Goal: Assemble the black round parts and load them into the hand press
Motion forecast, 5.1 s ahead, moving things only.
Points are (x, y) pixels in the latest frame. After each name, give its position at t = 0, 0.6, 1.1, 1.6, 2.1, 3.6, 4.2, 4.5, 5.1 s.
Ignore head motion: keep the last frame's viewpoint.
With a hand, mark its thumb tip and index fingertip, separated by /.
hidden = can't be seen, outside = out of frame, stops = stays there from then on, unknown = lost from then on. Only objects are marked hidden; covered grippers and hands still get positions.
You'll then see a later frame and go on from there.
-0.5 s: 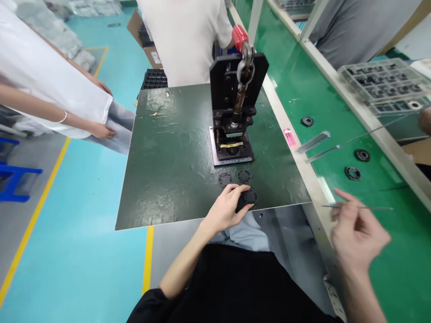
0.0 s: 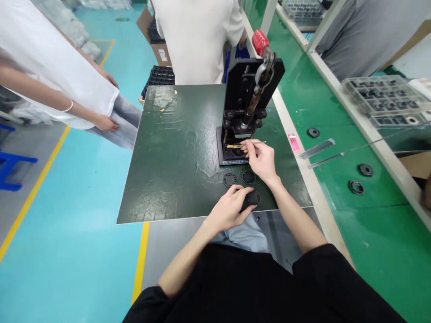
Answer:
thin metal rod: (256, 144) (272, 145) (270, 186) (264, 188) hidden hidden hidden hidden hidden
black round part: (253, 197) (253, 197) (251, 198) (249, 197) (247, 198) (254, 197) (242, 192) (238, 191) (235, 187)
left hand: (255, 206)/(255, 190) (255, 206)/(255, 190) (253, 206)/(251, 187) (250, 204)/(248, 183) (250, 203)/(246, 188) (249, 202)/(244, 187) (245, 196)/(235, 182) (244, 196)/(233, 179) (242, 193)/(230, 176)
right hand: (247, 140)/(240, 146) (258, 147)/(254, 150) (257, 189)/(256, 194) (255, 190)/(253, 195) (252, 188)/(252, 197) (264, 188)/(260, 178) (248, 183)/(246, 185) (243, 182)/(243, 186) (240, 178)/(241, 184)

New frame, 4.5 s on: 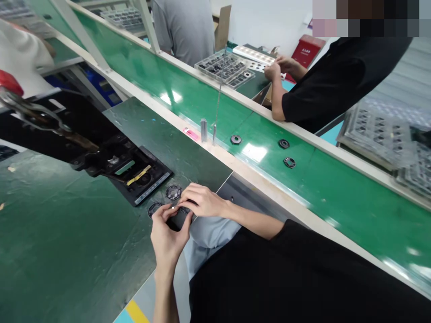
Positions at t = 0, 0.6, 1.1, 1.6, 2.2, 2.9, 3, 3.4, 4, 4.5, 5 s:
thin metal rod: hidden hidden (302, 174) (309, 182) (291, 172) (270, 161) (270, 164) (224, 176) (214, 176) (213, 176) (119, 92)
black round part: (289, 162) (289, 162) (289, 162) (304, 172) (276, 137) (256, 129) (256, 129) (256, 129) (256, 129) hidden hidden
black round part: (182, 214) (177, 212) (185, 205) (185, 205) (187, 206) (189, 206) (189, 207) (193, 208) (148, 186) (150, 180) (151, 180)
black round part: (236, 139) (236, 139) (236, 139) (236, 139) (236, 139) (262, 156) (263, 158) (212, 175) (201, 178) stops
left hand: (189, 213)/(170, 207) (187, 212)/(166, 207) (189, 210)/(166, 205) (190, 210)/(167, 205) (191, 212)/(169, 207) (191, 212)/(172, 207) (192, 212)/(173, 207) (197, 213)/(180, 207) (157, 191)/(131, 190) (156, 185)/(133, 182) (159, 189)/(120, 186)
right hand: (177, 205)/(182, 207) (175, 201)/(180, 205) (281, 165)/(273, 159) (299, 174)/(309, 175) (276, 132)/(283, 137) (259, 163)/(267, 159) (261, 162)/(268, 160) (213, 175)/(222, 173) (207, 173)/(207, 173) (207, 173)/(207, 174) (65, 86)/(94, 93)

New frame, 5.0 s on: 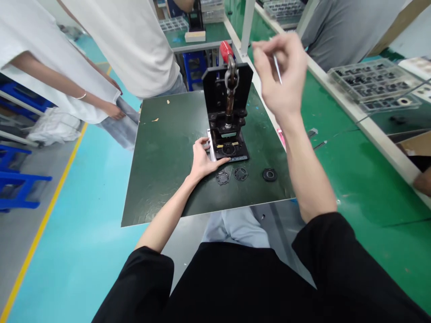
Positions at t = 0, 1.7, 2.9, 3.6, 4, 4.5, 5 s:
thin metal rod: (277, 69) hidden (373, 189) (386, 173) (306, 205) (250, 144) (243, 139)
black round part: (229, 149) (229, 149) (364, 176) (324, 132) stops
black ring part: (223, 178) (223, 178) (225, 179) (226, 180) (227, 185) (224, 190) (223, 188)
left hand: (228, 159)/(208, 140) (230, 160)/(211, 145) (223, 185)/(218, 175) (229, 187)/(221, 175) (229, 191)/(228, 179) (231, 193)/(225, 182) (233, 195)/(219, 180)

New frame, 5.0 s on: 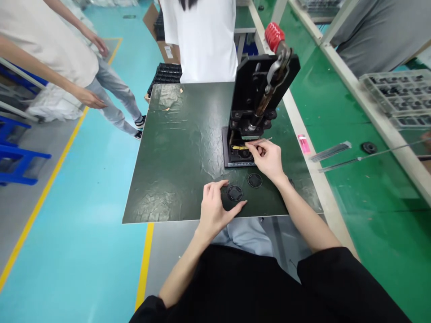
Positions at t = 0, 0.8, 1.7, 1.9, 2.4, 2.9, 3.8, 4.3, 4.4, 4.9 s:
thin metal rod: (260, 142) (262, 183) (257, 183) (255, 185) (276, 180) (258, 207) (263, 184) (254, 180) stops
left hand: (243, 201)/(230, 183) (241, 202)/(233, 185) (242, 202)/(236, 186) (241, 202)/(236, 187) (242, 201)/(233, 186) (253, 212)/(250, 211) (237, 200)/(231, 187) (240, 200)/(235, 186) stops
right hand: (247, 144)/(248, 152) (247, 186)/(248, 192) (245, 186)/(245, 193) (243, 187)/(244, 194) (256, 180)/(254, 186) (257, 195)/(249, 187) (254, 186)/(250, 187) (246, 182)/(245, 187) stops

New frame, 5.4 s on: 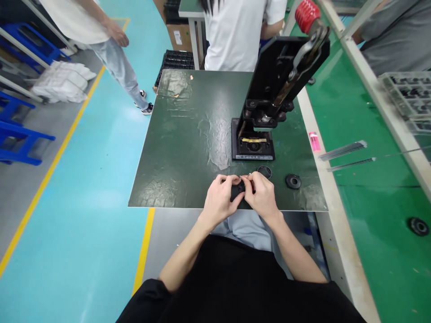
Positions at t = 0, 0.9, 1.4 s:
thin metal rod: (274, 182) (305, 193) (300, 194)
black ring part: (240, 187) (241, 184) (248, 146)
left hand: (242, 193)/(240, 182) (243, 190)/(242, 166) (252, 151)/(243, 137)
right hand: (245, 177)/(247, 187) (296, 187)/(288, 182) (290, 187)/(283, 182)

